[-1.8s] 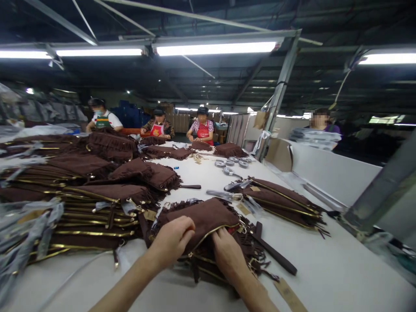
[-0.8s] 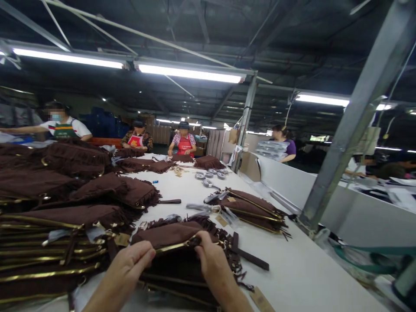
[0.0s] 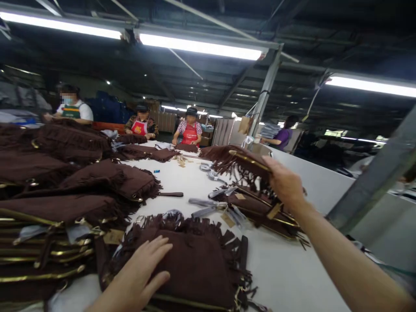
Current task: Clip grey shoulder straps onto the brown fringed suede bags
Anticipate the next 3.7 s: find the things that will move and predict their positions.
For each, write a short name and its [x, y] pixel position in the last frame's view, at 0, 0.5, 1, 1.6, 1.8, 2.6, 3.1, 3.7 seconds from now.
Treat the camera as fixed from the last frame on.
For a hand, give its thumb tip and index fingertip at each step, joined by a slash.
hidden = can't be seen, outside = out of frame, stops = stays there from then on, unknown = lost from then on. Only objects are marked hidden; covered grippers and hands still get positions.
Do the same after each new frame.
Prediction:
brown fringed suede bag: [239, 165] [259, 198] [265, 204] stops
brown fringed suede bag: [185, 260] [185, 260] [189, 246] [176, 248] [191, 254] [186, 253] [198, 256] [189, 256]
left hand: [165, 271]/[172, 247] [169, 285]/[176, 268] [177, 244]/[176, 251] [201, 299]/[210, 293] [127, 278]/[141, 273] outside/[176, 309] [182, 290]/[189, 267] outside
right hand: [270, 174]/[260, 159] [254, 212]/[249, 209] [231, 275]/[225, 276] [232, 291]/[224, 295] [245, 298]/[238, 301] [205, 250]/[204, 254] [196, 292]/[190, 295] outside

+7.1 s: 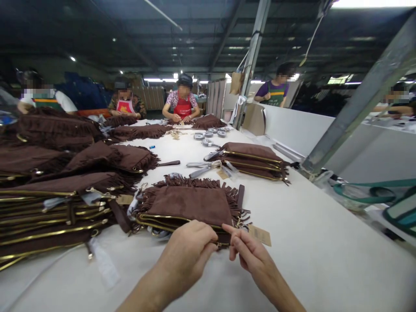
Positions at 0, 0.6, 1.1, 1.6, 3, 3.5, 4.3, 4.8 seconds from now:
brown fringed suede bag: [190, 205] [188, 203] [189, 201] [187, 200] [196, 199] [195, 197] [188, 198] [189, 198]
coiled grey shoulder strap: [135, 202] [135, 202] [135, 202] [135, 202] [135, 202] [139, 194] [182, 227] [180, 230]
left hand: [213, 247]/[218, 252] [196, 220]/[204, 219] [207, 215]/[216, 208] [207, 211]/[217, 207] [203, 224]/[205, 224] [144, 191]/[141, 193] [201, 200]/[203, 205] [209, 203]/[214, 206]
right hand: [232, 236]/[226, 246] [230, 216]/[224, 222] [229, 209]/[224, 218] [224, 207]/[224, 216] unknown

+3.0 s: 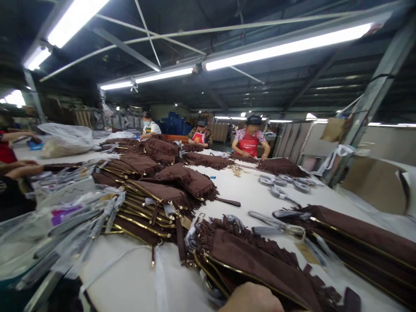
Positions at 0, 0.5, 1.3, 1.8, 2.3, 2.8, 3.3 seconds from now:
brown fringed suede bag: [260, 264] [259, 261] [253, 259] [257, 261] [255, 258] [259, 262] [256, 264]
coiled grey shoulder strap: [193, 236] [198, 219] [243, 299] [243, 304] outside outside outside
left hand: outside [203, 219]/[200, 220] [278, 277]/[279, 286] [295, 294]/[303, 305] [302, 294]/[306, 305] [300, 303]/outside [303, 308]/outside

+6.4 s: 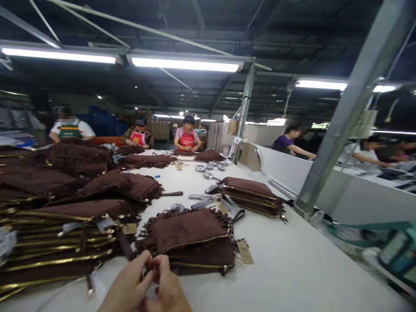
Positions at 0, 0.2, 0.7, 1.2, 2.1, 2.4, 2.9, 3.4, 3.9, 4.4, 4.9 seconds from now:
brown fringed suede bag: [187, 230] [188, 233] [180, 234] [183, 229] [244, 184] [239, 188] stops
brown fringed suede bag: [198, 256] [198, 256] [198, 256] [198, 256] [201, 231] [202, 231] [194, 235] [219, 234] stops
left hand: [157, 266]/[152, 273] [157, 268]/[154, 277] [164, 267]/[159, 267] [165, 230]/[162, 233] [181, 239]/[183, 241] [181, 234]/[182, 235] [217, 267]/[212, 258] [184, 246]/[185, 244] [86, 291]/[106, 274] [86, 294]/[108, 272] [84, 296]/[108, 273]
right hand: [136, 301]/[148, 267] [139, 289]/[152, 268] [167, 266]/[164, 269] [209, 246]/[203, 217] [238, 191]/[238, 187] [216, 252]/[206, 243] [229, 263]/[217, 257] unknown

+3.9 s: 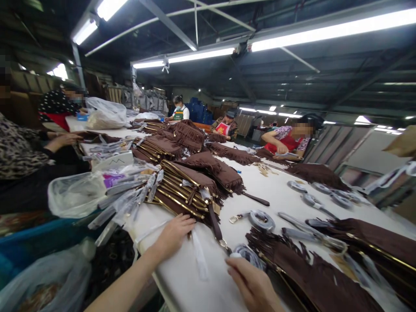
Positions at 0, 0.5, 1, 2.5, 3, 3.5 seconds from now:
brown fringed suede bag: [318, 282] [318, 282] [318, 282] [318, 282] [318, 282] [323, 300]
left hand: [186, 229]/[198, 228] [186, 231]/[198, 227] [184, 231]/[198, 228] [183, 229]/[197, 227] outside outside
right hand: [233, 272]/[223, 266] [205, 232]/[200, 235] [207, 231]/[201, 232] unknown

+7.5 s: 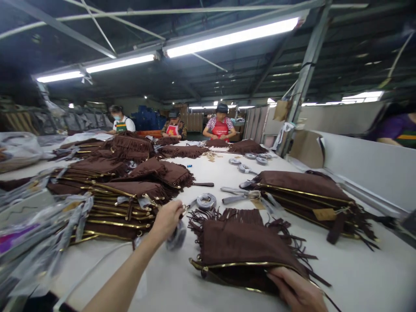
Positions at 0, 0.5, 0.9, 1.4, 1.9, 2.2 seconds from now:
coiled grey shoulder strap: [176, 234] [233, 233] [235, 231] [235, 233] [239, 236] [243, 236]
left hand: [183, 210]/[184, 216] [264, 235]/[266, 247] [270, 245]/[274, 256] [269, 240]/[271, 251] [276, 249]/[278, 259] [263, 259]/[270, 265]

